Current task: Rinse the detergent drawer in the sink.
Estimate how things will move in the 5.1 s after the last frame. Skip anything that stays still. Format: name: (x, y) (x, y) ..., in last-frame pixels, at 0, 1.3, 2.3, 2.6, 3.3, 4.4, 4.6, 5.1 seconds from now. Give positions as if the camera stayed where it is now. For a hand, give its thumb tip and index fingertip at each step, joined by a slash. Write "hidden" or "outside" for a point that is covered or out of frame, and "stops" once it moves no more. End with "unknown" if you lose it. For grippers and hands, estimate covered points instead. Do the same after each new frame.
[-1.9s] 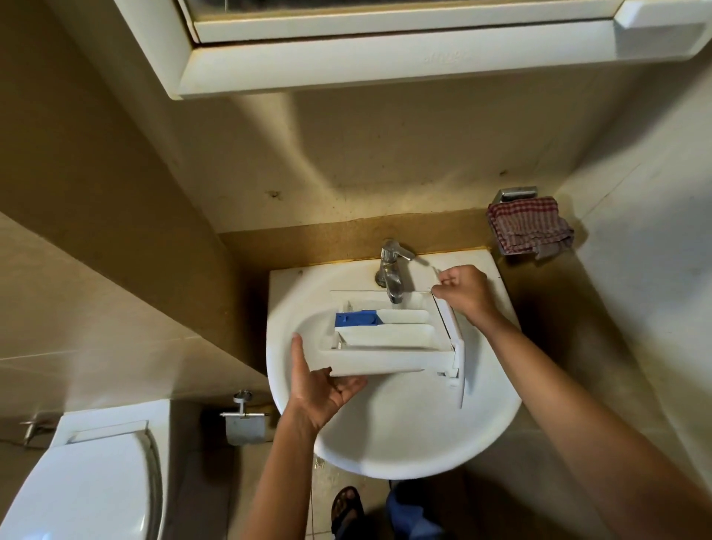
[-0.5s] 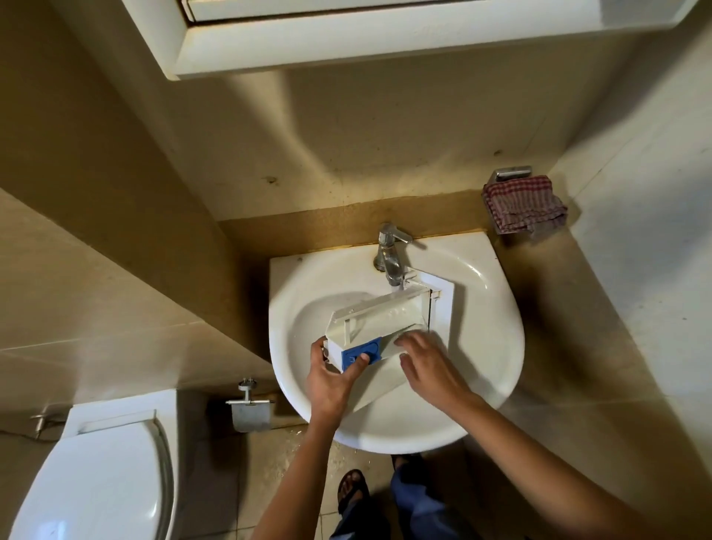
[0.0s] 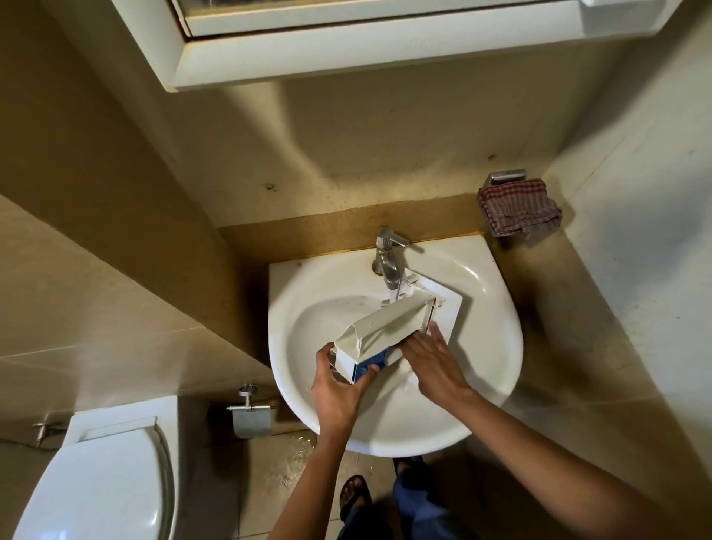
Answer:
white detergent drawer with blue insert: (392, 328) (366, 355) (387, 352) (394, 337) (400, 347) stops
left hand: (376, 364)/(336, 345) (349, 341)/(311, 358) (386, 361)/(366, 392) (408, 359)/(395, 387) (423, 381)/(411, 378) (353, 360)/(358, 378) (375, 346)/(379, 361) (360, 336)/(365, 357)
right hand: (430, 381)/(403, 348) (409, 346)/(394, 329) (405, 297)/(412, 295) (428, 289)/(423, 280) (444, 287)/(430, 279) (439, 340)/(442, 350) (438, 337)/(439, 345) (437, 333)/(440, 344)

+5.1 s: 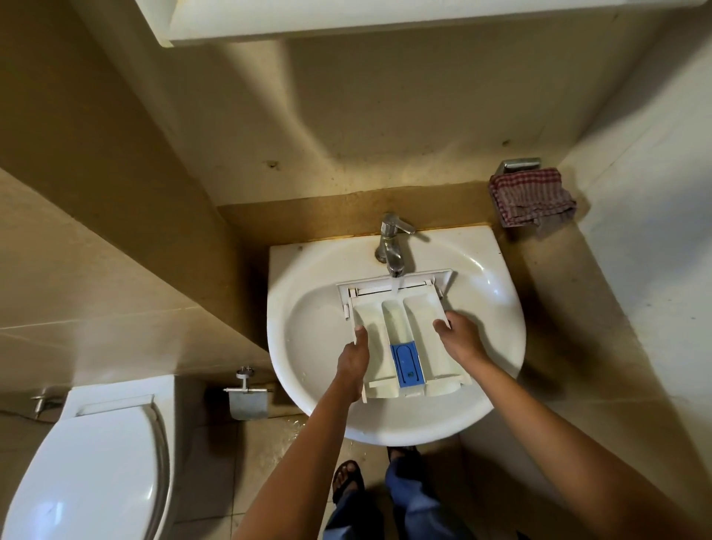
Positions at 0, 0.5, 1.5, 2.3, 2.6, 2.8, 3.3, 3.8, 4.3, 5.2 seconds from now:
white detergent drawer with blue insert: (402, 336) (401, 335) (381, 338) (330, 334) (320, 336) (316, 328) (305, 305) (306, 267) (311, 265) (343, 282)
left hand: (359, 323)/(363, 345) (358, 321)/(369, 346) (345, 339)/(357, 363) (298, 350)/(318, 373) (291, 353)/(307, 374) (286, 350)/(304, 369) (281, 334)/(300, 343) (280, 305)/(287, 306) (282, 311)/(287, 309) (319, 295)/(333, 291)
right hand: (437, 323)/(440, 335) (429, 319)/(428, 304) (368, 343)/(373, 339) (338, 352)/(353, 352) (327, 345)/(343, 353) (323, 343)/(342, 346) (325, 324)/(331, 318) (351, 304)/(329, 285) (385, 276)/(386, 254) (409, 316)/(401, 265)

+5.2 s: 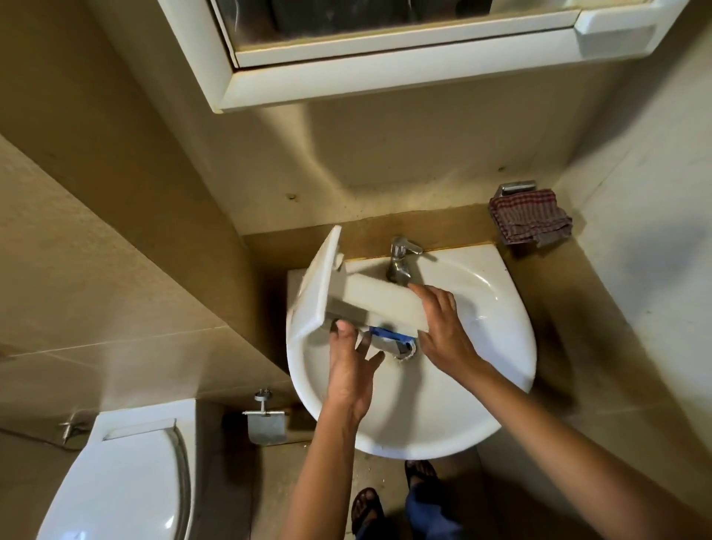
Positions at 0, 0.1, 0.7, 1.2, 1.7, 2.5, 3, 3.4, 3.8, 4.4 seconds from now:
white detergent drawer with blue insert: (358, 301) (359, 321) (380, 342) (391, 350) (389, 342) (386, 335) (379, 336) (374, 333) (378, 328) (376, 325)
left hand: (338, 312)/(350, 310) (357, 314)/(361, 315) (390, 350)/(388, 345) (410, 380)/(393, 370) (397, 371)/(392, 365) (403, 360)/(404, 361) (403, 362)/(397, 362) (387, 361)/(391, 355) (376, 351)/(388, 348) (370, 354)/(381, 348)
right hand: (421, 331)/(411, 284) (419, 336)/(407, 293) (438, 307)/(425, 324) (425, 332)/(422, 334) (426, 321)/(422, 315) (405, 319)/(429, 301) (415, 298)/(422, 311) (391, 316)/(420, 304) (382, 334)/(387, 302) (409, 345)/(412, 313)

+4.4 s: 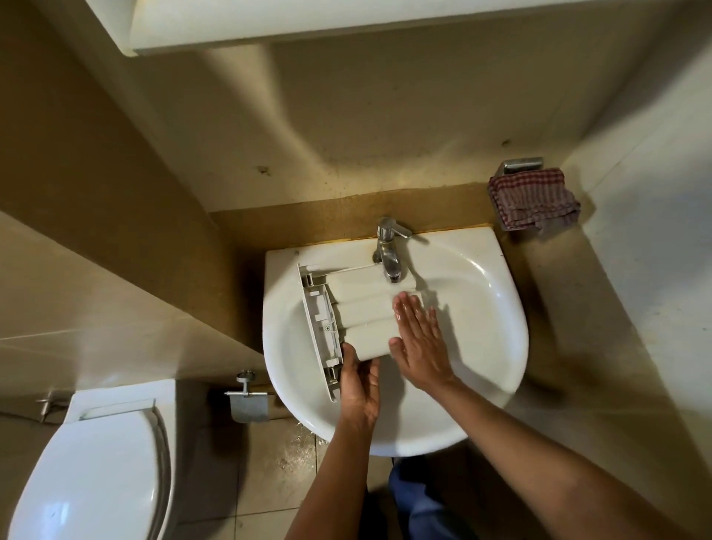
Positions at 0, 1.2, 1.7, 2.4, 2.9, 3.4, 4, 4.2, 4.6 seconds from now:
white detergent drawer with blue insert: (359, 313) (361, 313) (352, 320) (349, 337) (401, 354) (407, 354) (425, 330) (437, 324) (412, 334)
left hand: (352, 345)/(363, 338) (347, 341)/(359, 336) (341, 348)/(360, 346) (320, 358)/(333, 358) (374, 356)/(394, 377) (374, 340)/(394, 376) (387, 321)/(401, 358) (413, 323)/(411, 335) (388, 340)/(389, 346)
right hand: (394, 335)/(398, 301) (402, 351)/(391, 321) (367, 338)/(386, 303) (414, 305)/(409, 322) (450, 316)/(445, 326) (460, 314)/(454, 323) (472, 323)/(485, 319) (483, 325)/(497, 322) (476, 343)/(474, 336)

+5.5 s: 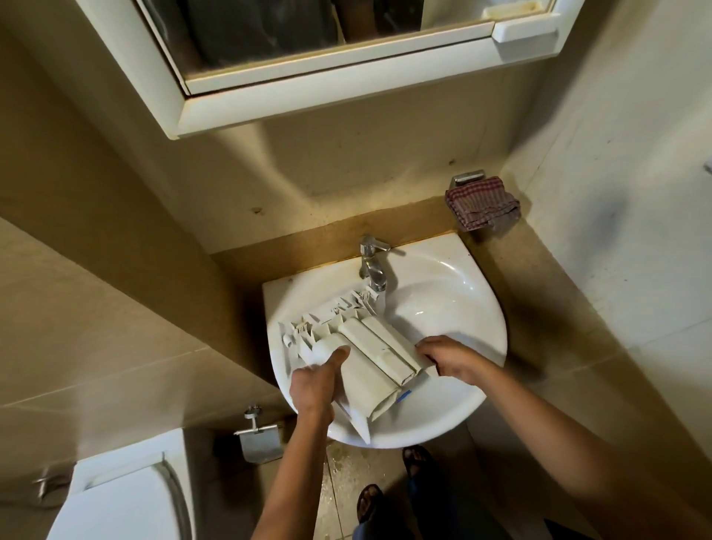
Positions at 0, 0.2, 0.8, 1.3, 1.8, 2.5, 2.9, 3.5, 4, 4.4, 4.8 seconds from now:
white detergent drawer with blue insert: (356, 356) (340, 352) (317, 349) (346, 336) (350, 341) (349, 338) (338, 342) (330, 332) (347, 344) (353, 348) (365, 349)
left hand: (345, 347)/(332, 374) (339, 339)/(312, 363) (338, 354)/(280, 337) (382, 396)/(368, 359) (377, 410)/(387, 377) (377, 401)/(388, 372) (343, 357)/(348, 326) (332, 365)/(326, 327) (347, 347)/(337, 329) (364, 338)/(359, 351) (393, 357)/(393, 368)
right hand: (418, 354)/(411, 358) (402, 363)/(394, 364) (379, 295)/(361, 321) (389, 313)/(378, 311) (402, 325)/(394, 317) (400, 320)/(390, 316) (404, 297)/(399, 292) (395, 257)/(393, 263) (385, 261)/(379, 273) (390, 293)/(386, 295) (380, 300)/(372, 302)

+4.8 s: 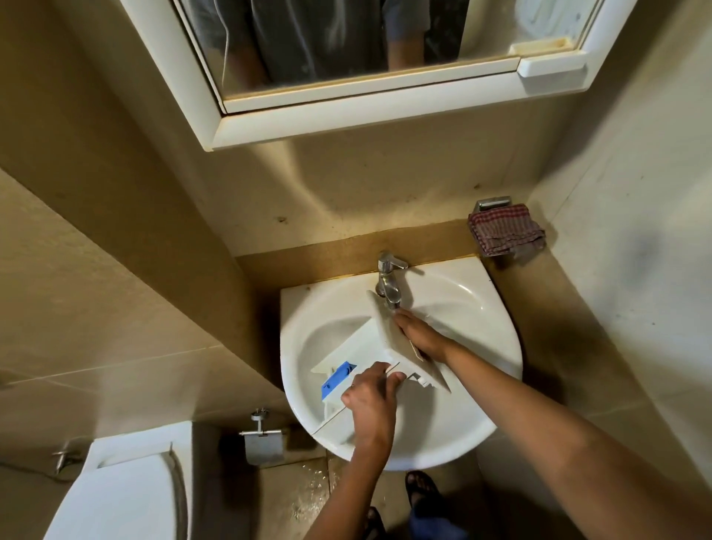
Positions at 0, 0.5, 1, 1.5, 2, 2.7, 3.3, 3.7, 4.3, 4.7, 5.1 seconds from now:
white detergent drawer with blue insert: (373, 362) (381, 367) (365, 361) (358, 374) (372, 386) (409, 374) (432, 363) (437, 363) (444, 370) stops
left hand: (399, 372)/(398, 383) (404, 375)/(401, 385) (388, 344)/(384, 355) (336, 326)/(342, 343) (325, 375)/(346, 374) (363, 369)/(377, 365) (392, 346)/(409, 353) (406, 344)/(418, 354) (407, 349)/(421, 355) (376, 327)/(408, 353) (400, 316)/(429, 347)
right hand: (392, 314)/(384, 316) (401, 327)/(389, 310) (411, 327)/(397, 317) (426, 322)/(412, 328) (398, 339)/(397, 326) (436, 327)/(435, 315) (469, 328)/(463, 321) (477, 337)/(470, 329) (483, 341)/(478, 332) (476, 338)/(476, 331) (478, 341)/(488, 331)

